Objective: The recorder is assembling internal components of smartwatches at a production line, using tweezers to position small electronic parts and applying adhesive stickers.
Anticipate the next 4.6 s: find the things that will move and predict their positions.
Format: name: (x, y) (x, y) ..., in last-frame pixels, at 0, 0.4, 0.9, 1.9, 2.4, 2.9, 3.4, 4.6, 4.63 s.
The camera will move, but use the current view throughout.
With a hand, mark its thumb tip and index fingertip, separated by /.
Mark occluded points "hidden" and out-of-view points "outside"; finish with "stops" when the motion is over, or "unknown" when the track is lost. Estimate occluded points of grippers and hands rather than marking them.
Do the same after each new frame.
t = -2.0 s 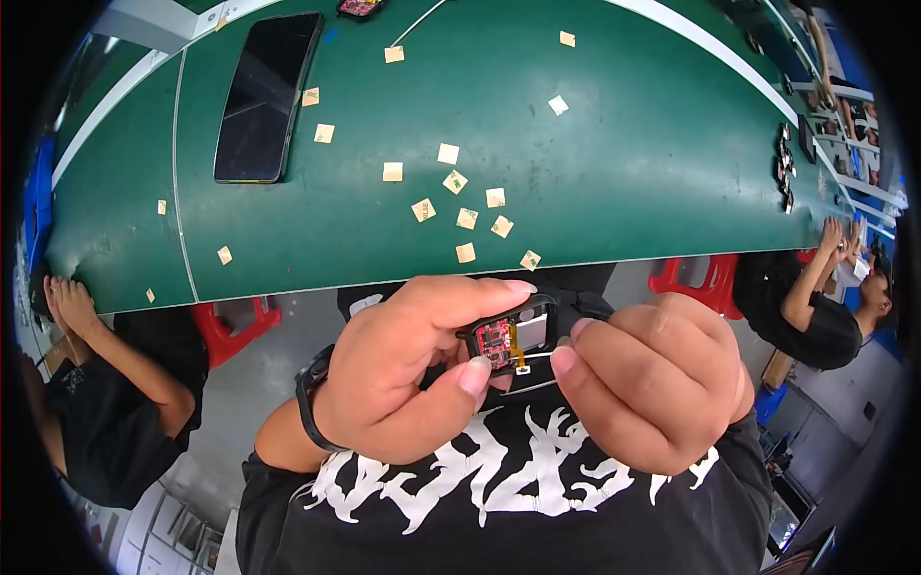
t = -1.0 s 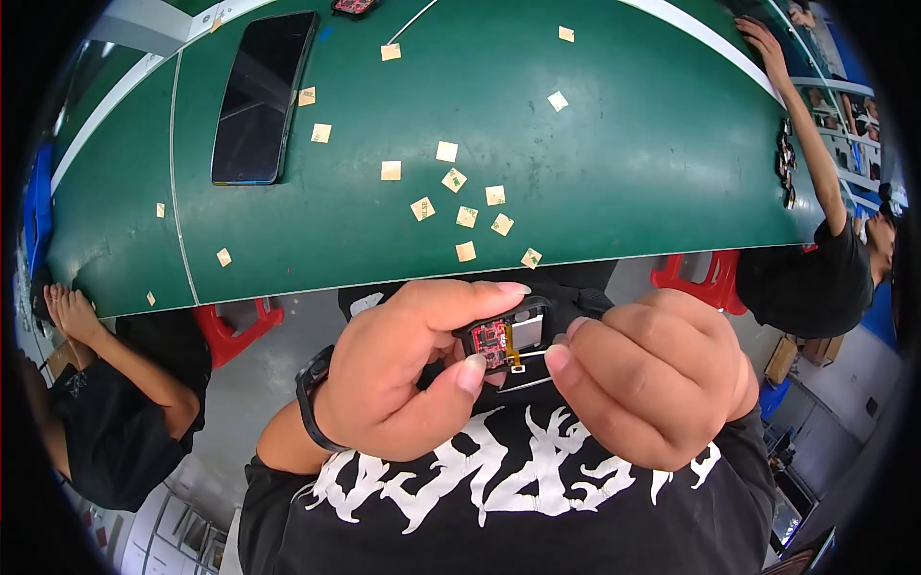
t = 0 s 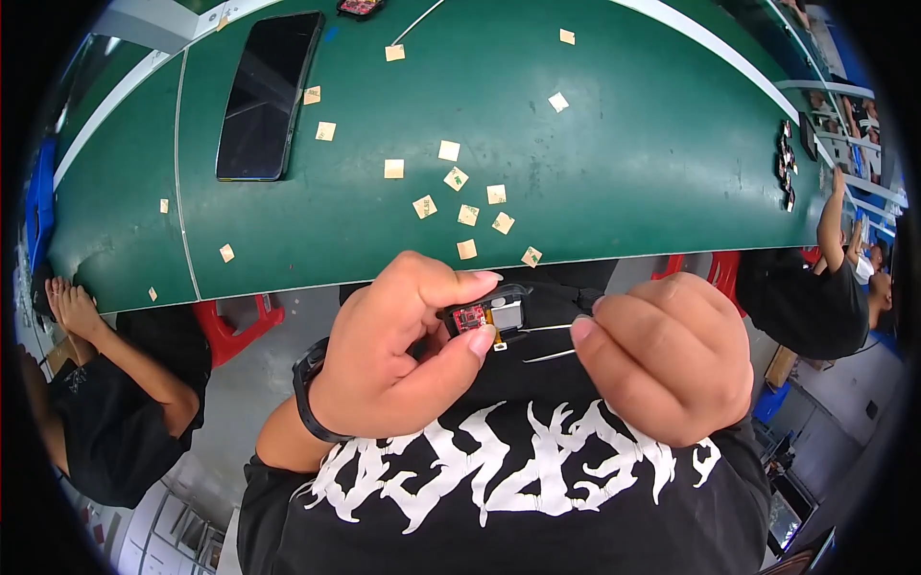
metal tweezers: (564, 341) (565, 347) (564, 296) hidden hidden hidden (640, 210) (532, 249) (532, 250)
open black smartwatch case with red board: (486, 313) (484, 316) (462, 272) (136, 233) (120, 216) (120, 216) hidden hidden hidden
open black smartwatch case with red board: hidden hidden hidden hidden hidden (458, 135) (414, 158) (520, 245) (520, 246)
left hand: (478, 335)/(482, 278) (464, 332)/(479, 278) (447, 284)/(454, 228) (121, 219)/(125, 228) (90, 214)/(77, 202) (433, 168)/(444, 120) (416, 168)/(411, 134) (492, 253)/(514, 196) (491, 254)/(513, 197)
right hand: (593, 330)/(599, 330) (581, 337)/(590, 328) (573, 298)/(580, 267) (781, 134)/(777, 127) (612, 138)/(605, 97) (657, 163)/(661, 122) (626, 212)/(630, 183) (558, 272)/(560, 253) (562, 274)/(563, 256)

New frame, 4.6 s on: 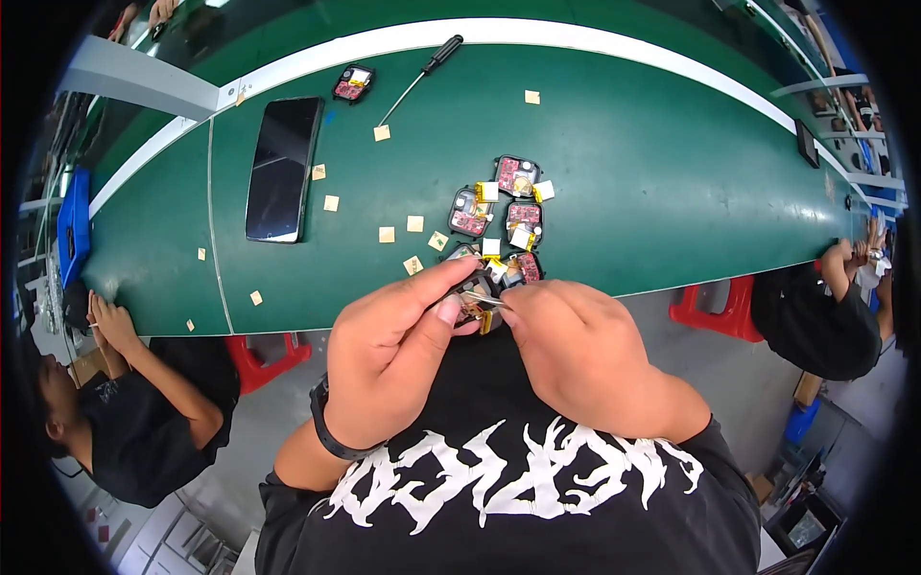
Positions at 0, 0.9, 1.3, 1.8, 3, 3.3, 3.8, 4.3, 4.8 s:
metal tweezers: (492, 300) (498, 303) (499, 301) (525, 311) (539, 310) (520, 288) (504, 297) (525, 310) (491, 366)
open black smartwatch case with red board: (473, 299) (455, 306) (458, 306) (447, 311) (451, 308) (438, 312) (426, 313) (422, 311) (430, 324)
tan square adhesive backing: hidden hidden hidden (508, 309) (550, 294) (518, 256) (505, 267) (493, 304) (481, 339)
left hand: (453, 306)/(468, 259) (448, 313)/(458, 264) (448, 324)/(456, 267) (438, 314)/(452, 267) (459, 328)/(469, 285) (449, 333)/(460, 289) (439, 333)/(449, 290) (428, 311)/(447, 273) (436, 332)/(460, 289)
right hand: (521, 319)/(516, 304) (517, 319)/(519, 294) (521, 314)/(526, 298) (510, 329)/(527, 304) (485, 317)/(500, 311) (472, 313)/(480, 292) (462, 315)/(475, 293) (494, 314)/(484, 290) (507, 334)/(483, 315)

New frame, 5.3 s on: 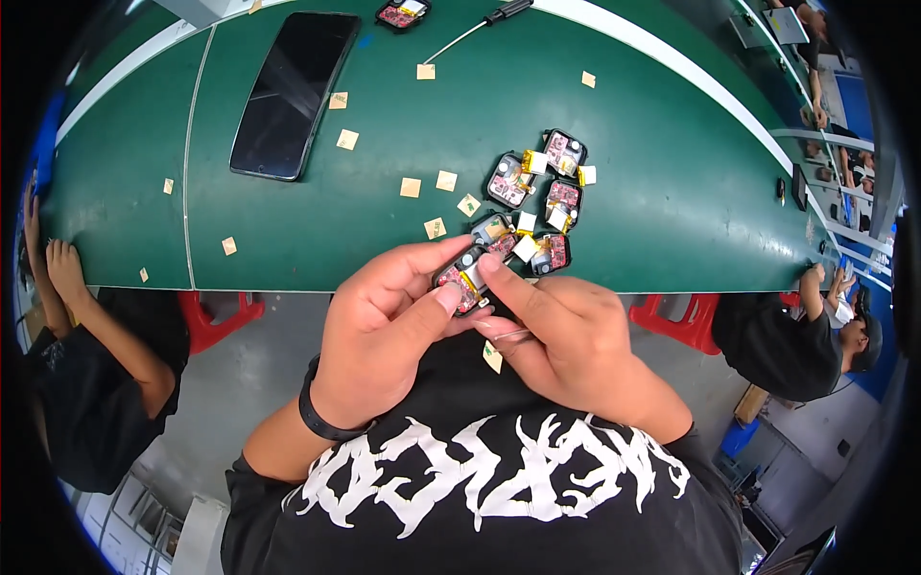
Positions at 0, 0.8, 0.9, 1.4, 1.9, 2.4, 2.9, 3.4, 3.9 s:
metal tweezers: (515, 338) (559, 319) (549, 312) (558, 304) (565, 313) (624, 200) (608, 166) (554, 243) (532, 270)
open black smartwatch case with red board: (466, 282) (462, 303) (470, 306) (474, 304) (453, 321) (145, 226) (105, 212) (105, 212) hidden
open black smartwatch case with red board: (563, 152) (563, 152) (563, 152) (563, 152) (563, 152) (563, 152) (570, 160) (462, 251) (441, 237)
tan square adhesive backing: (492, 356) (582, 338) (568, 312) (580, 291) (595, 312) (582, 280) (568, 249) (554, 220) (500, 263)
left hand: (447, 289)/(470, 241) (438, 307)/(467, 249) (447, 309)/(475, 249) (467, 322)/(482, 269) (437, 339)/(474, 271) (138, 235)/(138, 218) (171, 213)/(167, 195) (443, 277)/(460, 216) (436, 254)/(430, 209)
right hand: (491, 324)/(486, 271) (504, 319)/(499, 272) (494, 315)/(487, 292) (496, 309)/(498, 313) (494, 327)/(496, 317) (583, 197)/(605, 165) (565, 171)/(582, 149) (491, 261)/(494, 230) (492, 278)/(498, 252)

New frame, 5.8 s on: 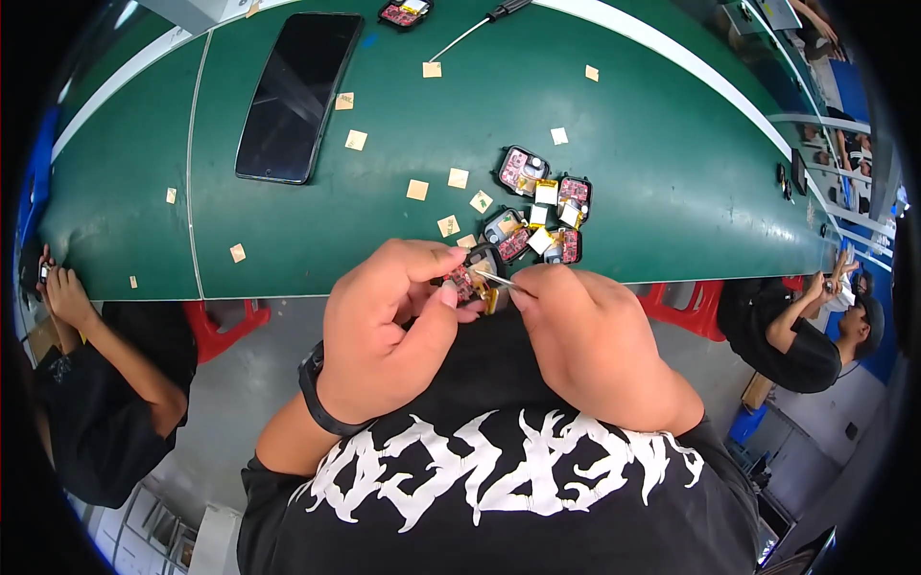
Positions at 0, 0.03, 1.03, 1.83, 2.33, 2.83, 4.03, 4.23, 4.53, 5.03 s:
metal tweezers: (501, 280) (503, 279) (512, 278) (577, 293) (562, 310) hidden (539, 285) (545, 279) (558, 287) (566, 329)
open black smartwatch case with red board: (472, 276) (473, 274) (476, 286) (467, 280) (464, 280) (462, 286) (467, 303) (478, 303) (474, 315) (468, 351)
tan square adhesive backing: hidden hidden (479, 275) (596, 274) (583, 296) (568, 319) (556, 264) (560, 249) (568, 251) (596, 322)
left hand: (443, 288)/(455, 257) (442, 287)/(453, 256) (451, 298)/(457, 260) (460, 285)/(450, 249) (464, 288)/(460, 264) (468, 298)/(466, 268) (456, 296)/(474, 257) (469, 308)/(488, 249) (470, 316)/(493, 250) (455, 376)/(500, 294)
right hand: (531, 306)/(526, 286) (529, 305)/(526, 285) (532, 291)/(540, 274) (504, 297)/(515, 299) (504, 299)/(516, 289) (496, 295)/(502, 284) (497, 304)/(495, 284) (496, 294)/(498, 282) (498, 309)/(508, 300) (497, 354)/(510, 328)

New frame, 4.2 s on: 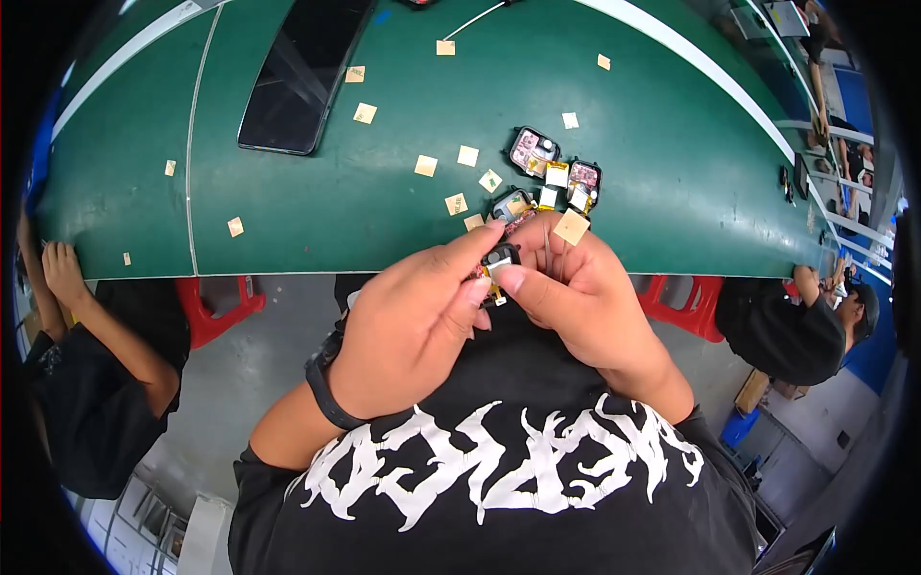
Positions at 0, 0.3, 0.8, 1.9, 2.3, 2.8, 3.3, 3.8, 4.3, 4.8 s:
metal tweezers: (555, 259) (569, 266) (577, 310) (496, 224) (504, 238) (513, 253) (520, 267) (520, 298) (539, 287) (497, 212)
open black smartwatch case with red board: (492, 272) (489, 282) (482, 321) (103, 205) (103, 205) hidden hidden hidden hidden hidden
open black smartwatch case with red board: (532, 151) (532, 151) (532, 151) (469, 222) (410, 201) (431, 198) (435, 203) (441, 209) (441, 202) (451, 215)
tan square adhesive backing: (571, 227) (580, 229) (609, 302) hidden hidden (736, 157) (494, 275) (492, 285) (490, 294) hidden
left hand: (475, 287)/(496, 227) (477, 292)/(502, 227) (460, 356)/(511, 269) (438, 234)/(442, 157) (400, 206)/(409, 163) (431, 216)/(433, 166) (433, 218)/(433, 174) (436, 219)/(436, 180) (402, 209)/(431, 168) (412, 229)/(444, 181)
right hand: (504, 272)/(506, 261) (506, 287)/(517, 279) (504, 334)/(518, 307) (470, 254)/(470, 183) (772, 508)/(807, 481) (666, 221)/(634, 169) (516, 270)/(515, 244) (481, 322)/(527, 276) (496, 307)/(562, 285) (526, 225)/(526, 213)

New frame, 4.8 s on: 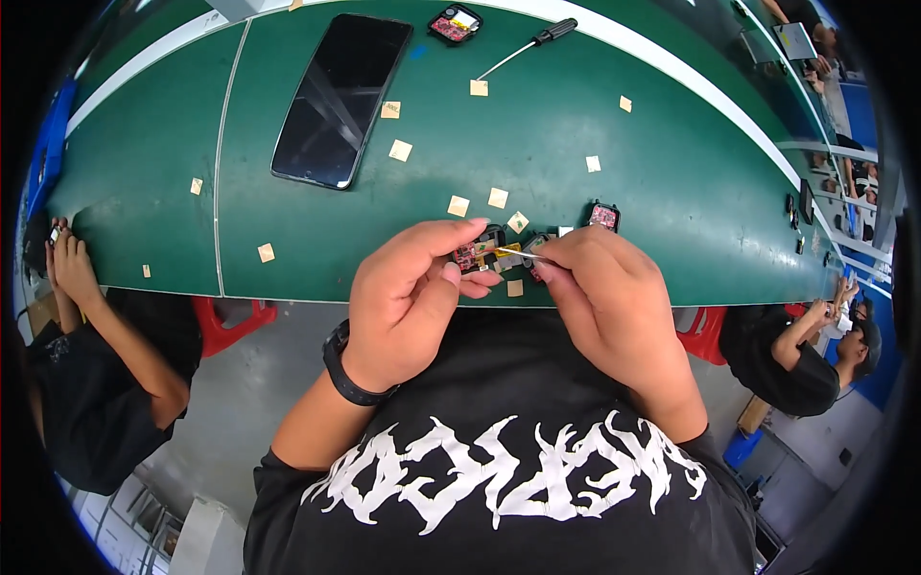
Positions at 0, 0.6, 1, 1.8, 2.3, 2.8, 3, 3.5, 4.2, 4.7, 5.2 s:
metal tweezers: (525, 254) (500, 262) (513, 251) (514, 263) (531, 262) (547, 294) (552, 292) (550, 274) (555, 253) (555, 276) (579, 326)
open black smartwatch case with red board: (478, 252) (474, 257) (468, 255) (478, 264) (470, 264) (474, 263) (475, 260) (477, 251) (469, 261) (484, 279) (503, 350)
tan square adhesive backing: hidden hidden hidden hidden (507, 257) (528, 312) (537, 289) (531, 270) (559, 222) (557, 254) (607, 314)
left hand: (444, 266)/(477, 222) (456, 270)/(471, 228) (453, 268)/(466, 226) (467, 274)/(485, 238) (463, 272)/(476, 239) (477, 274)/(476, 238) (476, 270)/(472, 239) (469, 273)/(474, 242) (463, 281)/(466, 250) (462, 299)/(484, 248) (466, 368)/(512, 297)
right hand: (551, 267)/(552, 256) (532, 280)/(526, 264) (535, 276)/(528, 256) (541, 277)/(541, 264) (529, 290)/(537, 268) (511, 289)/(512, 264) (504, 284)/(520, 279) (499, 267)/(497, 264) (490, 259)/(509, 258) (492, 282)/(510, 273) (520, 347)/(522, 315)

